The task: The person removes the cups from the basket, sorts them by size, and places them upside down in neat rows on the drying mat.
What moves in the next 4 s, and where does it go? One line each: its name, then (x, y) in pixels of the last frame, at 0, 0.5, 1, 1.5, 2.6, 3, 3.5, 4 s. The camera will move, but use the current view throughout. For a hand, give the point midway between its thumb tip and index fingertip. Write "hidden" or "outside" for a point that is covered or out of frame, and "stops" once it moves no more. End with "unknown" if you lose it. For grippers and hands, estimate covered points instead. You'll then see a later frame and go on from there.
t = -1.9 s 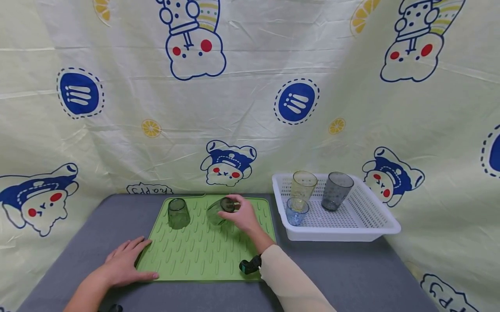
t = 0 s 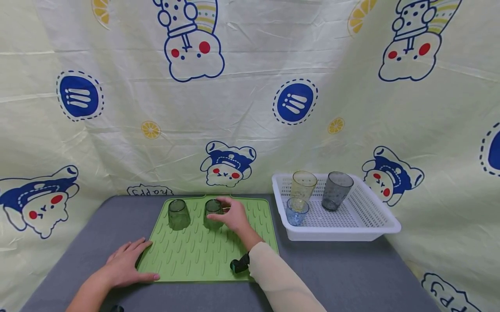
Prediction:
right hand: (221, 206) (221, 206) (229, 210) (240, 217) (267, 234) (284, 227) (306, 214) (316, 202)

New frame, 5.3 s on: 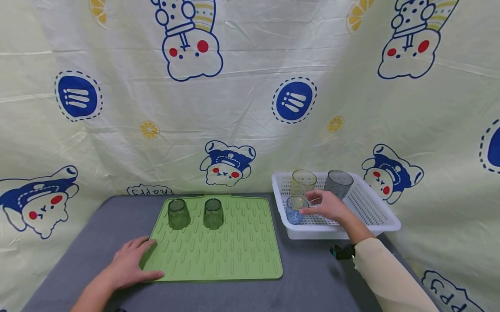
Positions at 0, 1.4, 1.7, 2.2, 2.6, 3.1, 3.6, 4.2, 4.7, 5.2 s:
small light blue glass: (296, 210) (296, 210) (296, 211) (297, 210) (298, 208) (297, 205) (292, 203) (283, 205) (274, 209) (269, 213)
left hand: (172, 255) (218, 237) (226, 234) (236, 228) (240, 225) (246, 220) (250, 218) (256, 214) (260, 213) (264, 212)
right hand: (310, 202) (307, 207) (306, 208) (306, 207) (306, 201) (306, 198) (300, 196) (289, 201) (279, 206) (274, 211)

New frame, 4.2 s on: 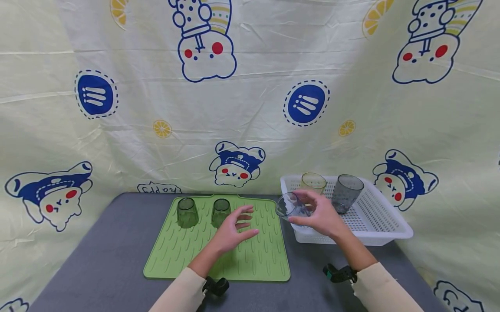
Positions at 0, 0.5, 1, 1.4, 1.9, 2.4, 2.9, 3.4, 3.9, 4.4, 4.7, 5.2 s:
small light blue glass: (293, 208) (285, 211) (279, 216) (278, 218) (276, 219) (269, 222) (266, 223) (259, 220) (256, 215) (255, 213) stops
left hand: (265, 216) (268, 215) (272, 214) (275, 216) (273, 217) (266, 220) (262, 222) (249, 223) (230, 235) (209, 246) (196, 250) (181, 253)
right hand: (298, 204) (288, 209) (282, 214) (279, 218) (278, 216) (281, 218) (279, 221) (273, 217) (267, 212) (266, 209) (262, 208) (260, 205)

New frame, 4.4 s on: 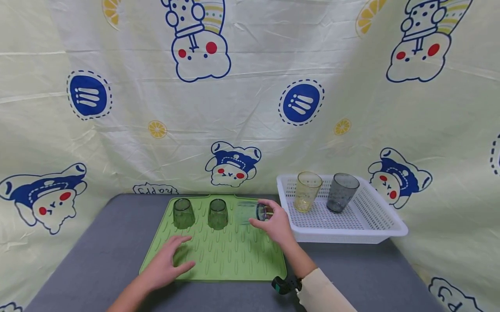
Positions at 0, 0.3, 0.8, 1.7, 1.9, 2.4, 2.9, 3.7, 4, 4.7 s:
left hand: (205, 246) (193, 250) (178, 254) (173, 254) stops
right hand: (262, 208) (259, 207) (257, 205) (259, 204) (260, 204) (260, 203) (261, 204) (262, 207) (264, 210) (268, 222)

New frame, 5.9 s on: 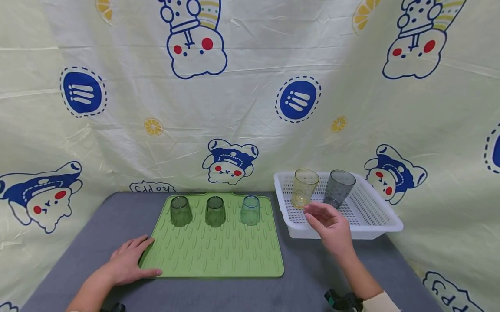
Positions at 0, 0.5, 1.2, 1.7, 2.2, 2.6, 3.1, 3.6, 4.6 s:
right hand: (315, 209) (336, 196) (352, 180) (355, 173) (357, 172) (356, 175) (354, 178) (350, 181) (348, 183)

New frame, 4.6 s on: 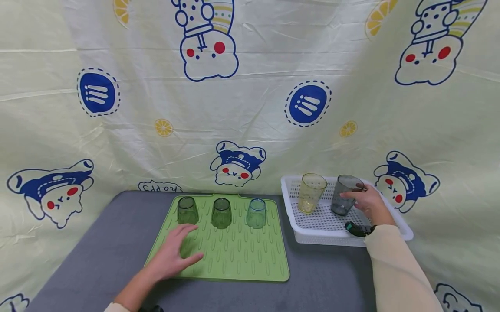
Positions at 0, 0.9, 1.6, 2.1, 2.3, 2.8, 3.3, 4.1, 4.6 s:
large smoky gray glass: (346, 195) (345, 192) (333, 196) (319, 202) (314, 205) (299, 213) (285, 221) (274, 234) (274, 235)
left hand: (211, 238) (229, 231) (243, 228) (252, 225) (255, 225) (261, 226) (265, 225) (272, 228) (269, 229)
right hand: (357, 189) (354, 183) (341, 187) (328, 194) (322, 198) (307, 208) (290, 218) (277, 234) (278, 232)

